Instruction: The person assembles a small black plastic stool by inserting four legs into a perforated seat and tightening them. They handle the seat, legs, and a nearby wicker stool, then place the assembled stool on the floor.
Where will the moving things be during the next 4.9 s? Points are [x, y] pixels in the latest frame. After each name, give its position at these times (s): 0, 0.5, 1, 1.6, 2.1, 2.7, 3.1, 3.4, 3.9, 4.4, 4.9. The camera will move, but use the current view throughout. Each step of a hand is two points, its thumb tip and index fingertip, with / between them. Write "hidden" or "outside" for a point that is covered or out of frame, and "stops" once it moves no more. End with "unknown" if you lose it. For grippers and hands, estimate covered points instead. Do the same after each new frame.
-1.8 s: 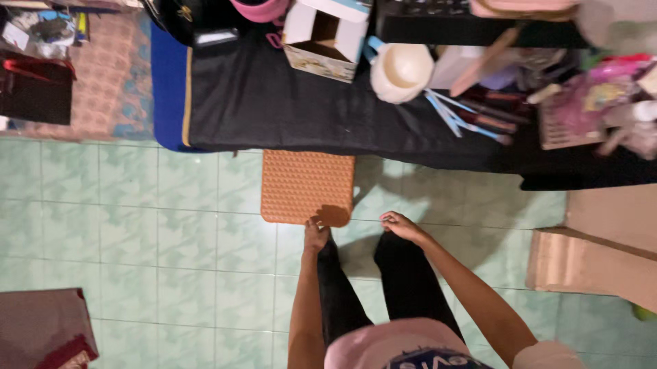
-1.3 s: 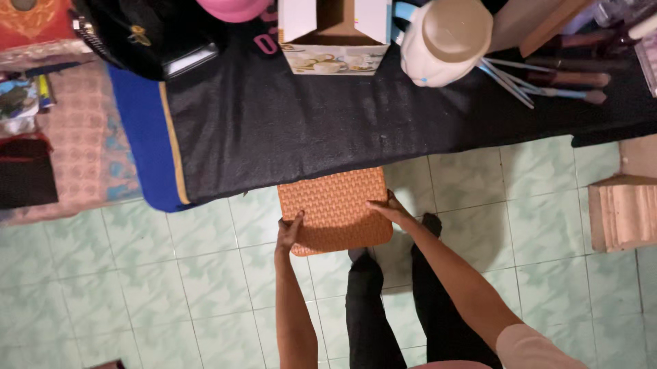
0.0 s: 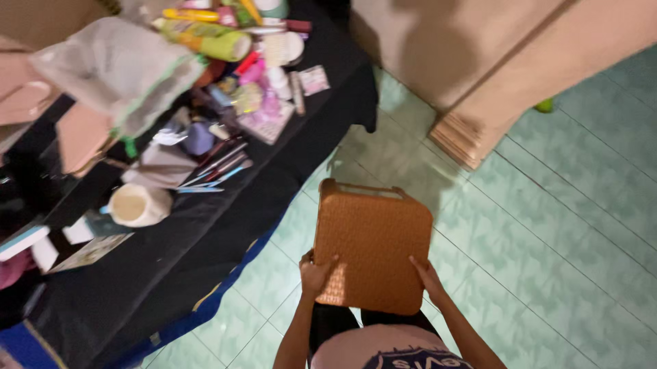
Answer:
orange wicker-pattern stool: [372, 251] [433, 199] [429, 133] [425, 111] [427, 107] [442, 79] [441, 82] [443, 77] [441, 77] [441, 77] [428, 40]
left hand: [336, 258]/[318, 251] [392, 207]/[375, 202] [389, 142]/[375, 136] [385, 113]/[374, 110] [382, 117]/[370, 122] [408, 84]/[389, 78] [409, 85]/[391, 79] [403, 102]/[381, 87] [415, 123]/[386, 117] [415, 123]/[390, 112] [432, 125]/[427, 120]
right hand: [411, 255]/[414, 254] [464, 218]/[469, 219] [452, 161]/[452, 168] [437, 145]/[440, 152] [441, 138]/[447, 148] [449, 122]/[446, 132] [450, 123]/[442, 136] [453, 121]/[448, 132] [454, 117]/[448, 129] [451, 119]/[453, 129] [447, 132]/[445, 129]

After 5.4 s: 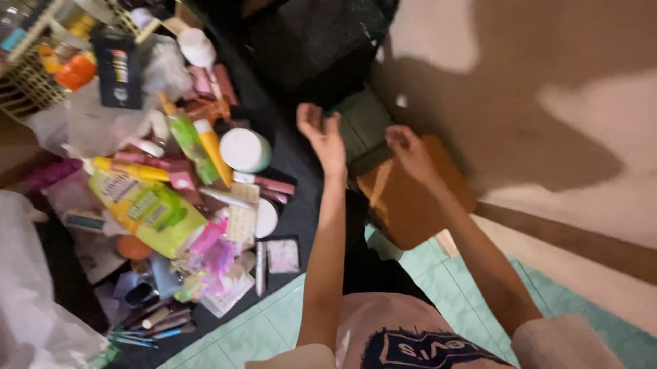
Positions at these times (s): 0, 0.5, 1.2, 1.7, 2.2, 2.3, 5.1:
black perforated tiered rack: [313, 41] [320, 15] [358, 34] [357, 51] [352, 48] [351, 41] [567, 82]
black plastic tube leg: hidden hidden [269, 5] [264, 24] [245, 17] [234, 10] hidden
black plastic tube leg: hidden [278, 77] [302, 104] [302, 105] [277, 112] [267, 118] hidden
black plastic tube leg: hidden outside [466, 9] [458, 21] [477, 4] [483, 2] hidden
left hand: [334, 116]/[304, 106] [281, 51]/[282, 77] [316, 81]/[317, 89] [308, 82]/[318, 95] [288, 84]/[295, 98] [278, 87]/[288, 102] outside
right hand: [392, 146]/[388, 136] [387, 58]/[399, 38] outside [441, 35]/[442, 32] [454, 21]/[455, 17] [460, 13]/[461, 8] outside

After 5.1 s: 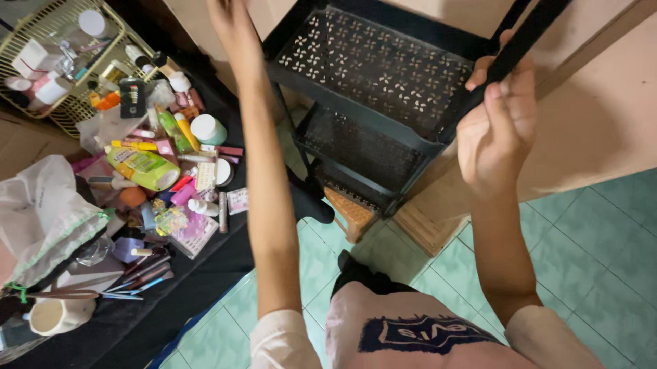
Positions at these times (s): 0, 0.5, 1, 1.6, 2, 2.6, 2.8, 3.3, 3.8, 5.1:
black perforated tiered rack: [372, 72] [402, 76] [418, 109] [389, 298] outside [324, 367] [339, 330] [350, 307] [349, 300] [351, 296]
black plastic tube leg: [512, 17] hidden hidden [601, 272] outside [444, 342] [429, 324] [433, 332] [436, 327] [450, 333]
black plastic tube leg: hidden hidden hidden hidden outside [280, 302] [303, 269] [337, 263] stops
black plastic tube leg: hidden [269, 30] [266, 29] [258, 136] [199, 273] [227, 292] [263, 282] [296, 275] [289, 271] [289, 271]
black plastic tube leg: [518, 49] [541, 66] [590, 94] [546, 351] outside outside outside outside [376, 366] [376, 366]
left hand: outside [409, 108]/[384, 91] [401, 135]/[373, 107] [380, 302]/[359, 253] outside outside/[322, 343] [348, 346]/[337, 320] [353, 316]/[338, 303] [358, 311]/[337, 309] [357, 310]/[337, 307]
right hand: [487, 92]/[505, 41] [527, 91]/[496, 92] [516, 147]/[488, 132] outside/[576, 368] outside [408, 361]/[413, 354] [404, 337]/[409, 330] [405, 321]/[410, 322] [410, 316]/[417, 327] [431, 322]/[441, 337]

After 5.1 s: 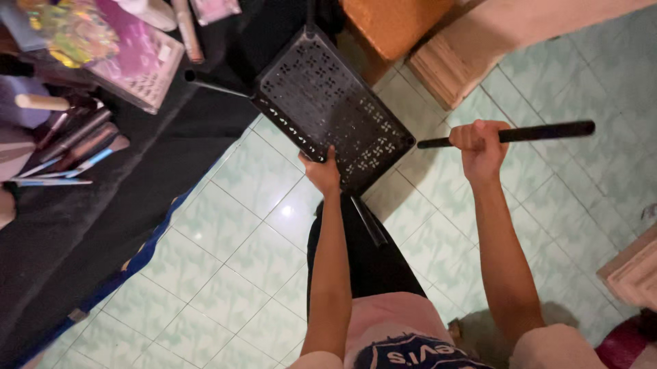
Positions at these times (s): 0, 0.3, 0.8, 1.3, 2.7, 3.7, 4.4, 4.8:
black perforated tiered rack: [333, 111] [332, 110] [253, 92] [253, 92] [269, 66] [276, 70] [222, 42] [219, 51]
black plastic tube leg: [508, 134] [425, 103] outside outside outside outside outside outside
black plastic tube leg: [310, 14] [310, 14] [310, 14] [310, 14] outside outside outside outside
black plastic tube leg: [220, 86] [220, 86] [220, 86] [220, 86] [220, 86] [220, 86] [241, 83] [237, 77]
left hand: [335, 143]/[304, 144] [326, 151]/[288, 152] [285, 125]/[273, 110] [276, 129]/[263, 115] [317, 98]/[291, 37] [319, 95]/[292, 36] [262, 84]/[245, 79] [252, 85]/[216, 85]
right hand: [480, 121]/[487, 146] [423, 98]/[411, 89] outside outside outside outside outside [203, 58]/outside

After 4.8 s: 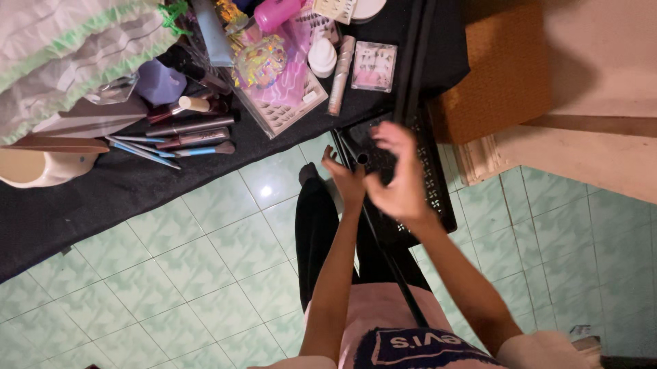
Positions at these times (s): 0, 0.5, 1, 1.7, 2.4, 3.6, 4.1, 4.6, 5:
black perforated tiered rack: [398, 179] [397, 182] [396, 184] [384, 184] [394, 175] [389, 169] [386, 154] [386, 161] [384, 167]
black plastic tube leg: [351, 149] [357, 156] [361, 165] [388, 128] [426, 57] [400, 75] stops
black plastic tube leg: [406, 290] [406, 290] [406, 290] [406, 290] [406, 290] [406, 290] [392, 276] stops
left hand: [360, 160]/[330, 146] [356, 155]/[348, 152] [352, 156]/[335, 144] [360, 155]/[323, 136] [365, 177]/[334, 154] [367, 213]/[350, 193] [374, 212]/[350, 190] stops
right hand: [375, 170]/[385, 127] [328, 137]/[343, 155] [335, 147]/[345, 160] [376, 156]/[367, 148] [436, 13]/outside [383, 225]/[388, 234] [383, 241]/[377, 242] [382, 233]/[388, 244] [384, 243]/[376, 247]

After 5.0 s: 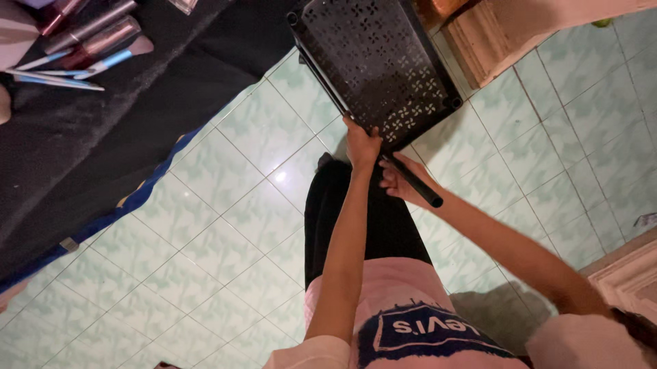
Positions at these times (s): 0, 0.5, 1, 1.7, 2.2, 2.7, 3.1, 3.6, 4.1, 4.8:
black perforated tiered rack: [375, 67] [377, 63] [380, 59] [379, 62] [379, 64] [363, 38] stops
black plastic tube leg: [415, 181] [422, 181] [427, 181] [425, 187] [437, 217] outside outside outside outside hidden
left hand: [377, 127]/[347, 111] [377, 125]/[342, 106] [380, 123]/[346, 104] [379, 126]/[346, 106] [378, 129]/[345, 109] [357, 90]/[317, 80] outside outside [227, 60]/[237, 43] outside
right hand: [396, 156]/[387, 162] [398, 150]/[401, 171] [407, 159]/[404, 173] [396, 167]/[400, 173] [392, 182]/[410, 189] [388, 45]/[389, 41] outside outside outside outside

